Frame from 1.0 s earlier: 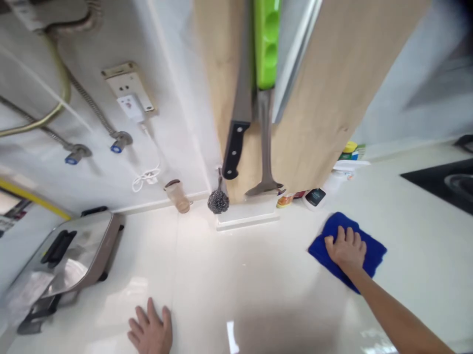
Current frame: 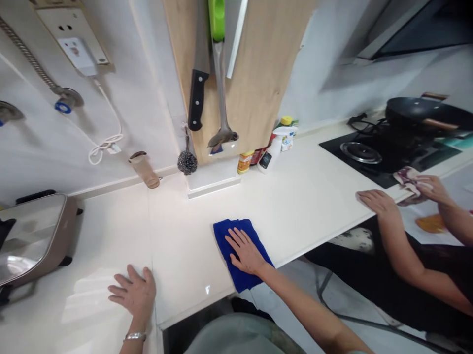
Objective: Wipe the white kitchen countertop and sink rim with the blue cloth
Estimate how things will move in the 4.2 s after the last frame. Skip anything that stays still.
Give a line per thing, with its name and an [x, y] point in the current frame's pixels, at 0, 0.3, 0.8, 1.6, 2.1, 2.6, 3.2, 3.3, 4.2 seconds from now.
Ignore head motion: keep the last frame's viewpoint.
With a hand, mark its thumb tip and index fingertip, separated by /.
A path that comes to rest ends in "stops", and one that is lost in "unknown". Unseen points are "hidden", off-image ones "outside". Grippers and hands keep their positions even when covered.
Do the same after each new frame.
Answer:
blue cloth: [242, 254] [267, 246] [292, 234] [235, 227] [185, 236] [174, 212] [172, 200] [173, 201] [168, 284]
left hand: [144, 269]/[128, 267] [145, 269]/[128, 267] [129, 291]/[122, 280] [103, 309]/[88, 306] [105, 311]/[91, 306] [106, 310]/[94, 306] [108, 311]/[94, 307] [108, 311]/[94, 306] [104, 311]/[88, 307]
right hand: [232, 256]/[224, 236] [261, 248]/[250, 233] [280, 234]/[277, 219] [223, 222]/[227, 209] [176, 241]/[168, 226] [165, 212]/[167, 198] [163, 198]/[166, 187] [163, 201]/[167, 189] [158, 295]/[143, 277]

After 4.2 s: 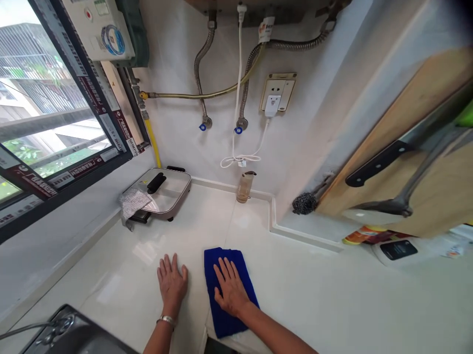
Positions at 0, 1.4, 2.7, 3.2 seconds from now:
blue cloth: [230, 290] [243, 254] [218, 223] [221, 266]
right hand: [217, 291]/[214, 266] [240, 257]/[228, 242] [210, 220]/[213, 209] [210, 261]/[211, 245]

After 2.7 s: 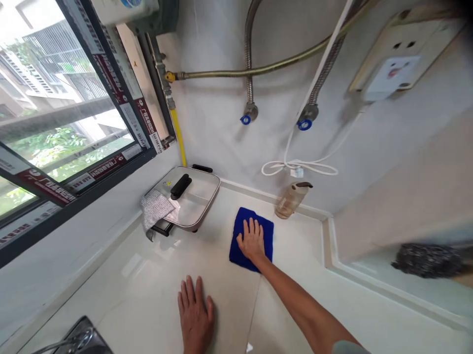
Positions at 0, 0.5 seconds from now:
blue cloth: [252, 240] [257, 304]
right hand: [242, 235]/[246, 221] [242, 294]/[243, 271]

